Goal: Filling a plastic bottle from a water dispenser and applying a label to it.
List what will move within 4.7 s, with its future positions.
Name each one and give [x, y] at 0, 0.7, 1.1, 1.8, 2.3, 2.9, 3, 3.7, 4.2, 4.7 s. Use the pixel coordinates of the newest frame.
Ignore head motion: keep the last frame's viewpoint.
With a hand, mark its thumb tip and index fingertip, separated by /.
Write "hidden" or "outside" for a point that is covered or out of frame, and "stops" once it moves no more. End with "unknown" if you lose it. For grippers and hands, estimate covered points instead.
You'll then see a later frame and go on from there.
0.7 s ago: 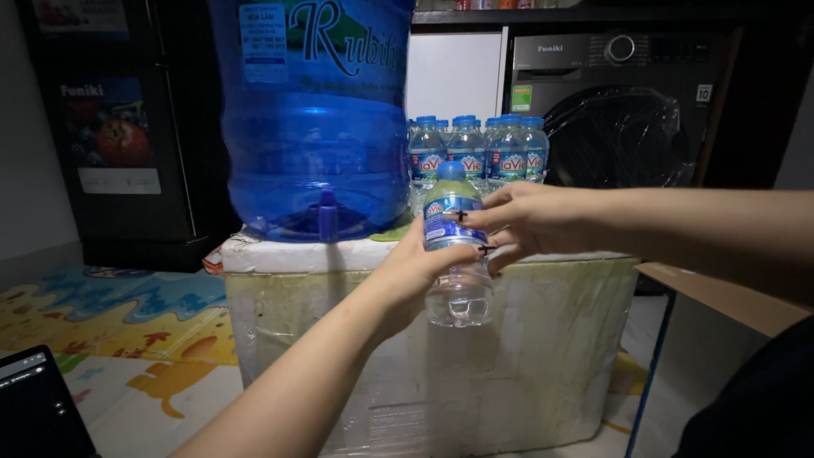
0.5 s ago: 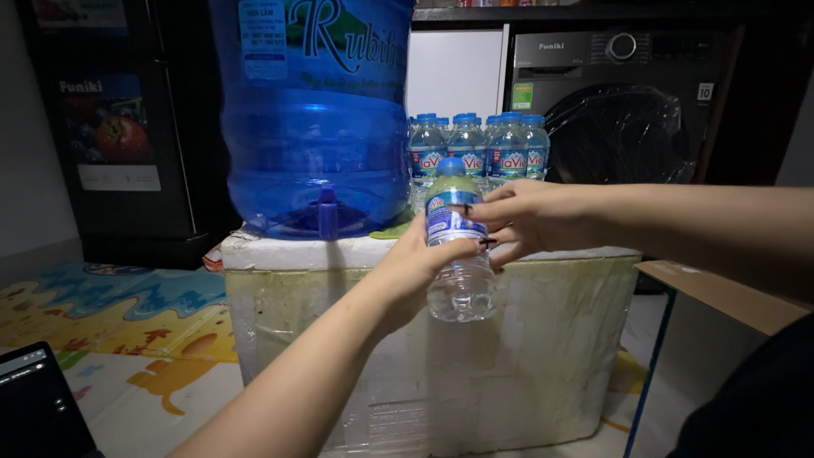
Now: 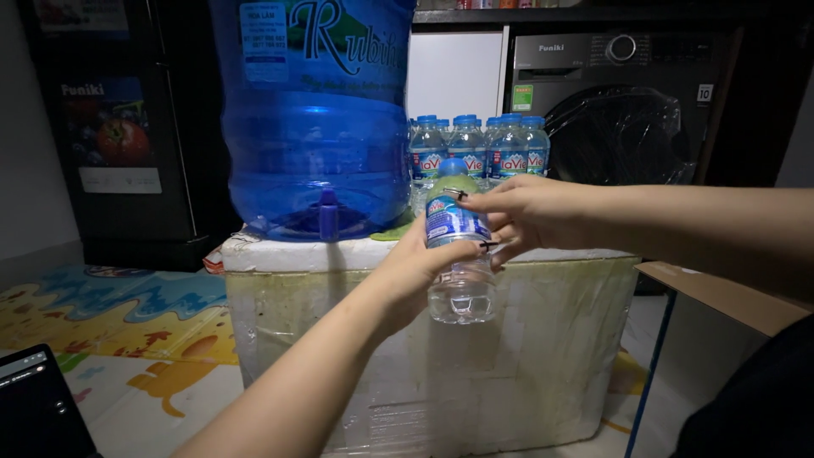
small clear water bottle with blue cap and label: [457, 242] [556, 160] [579, 134] [553, 166] [557, 172] [550, 170] [549, 169] [542, 168] [552, 163] [552, 163]
open brown cardboard box: [719, 349] [719, 349] [719, 349] [719, 349] [719, 349] [719, 349] [719, 349] [719, 349] [719, 349] outside
left hand: [491, 249]/[465, 209] [571, 221]/[505, 121] [597, 191]/[578, 189] [570, 214]/[530, 208] [549, 218]/[528, 214] [520, 210]/[524, 207] [521, 207]/[525, 203] [514, 204]/[519, 199] [601, 166]/[593, 179] [778, 264]/[723, 253]
right hand: [454, 200]/[456, 227] [546, 103]/[569, 115] [589, 80]/[568, 82] [577, 178]/[580, 180] [546, 218]/[564, 219] [546, 214]/[568, 193] [547, 213]/[570, 197] [538, 217]/[560, 199] [621, 196]/[625, 189] [771, 307]/[772, 313]

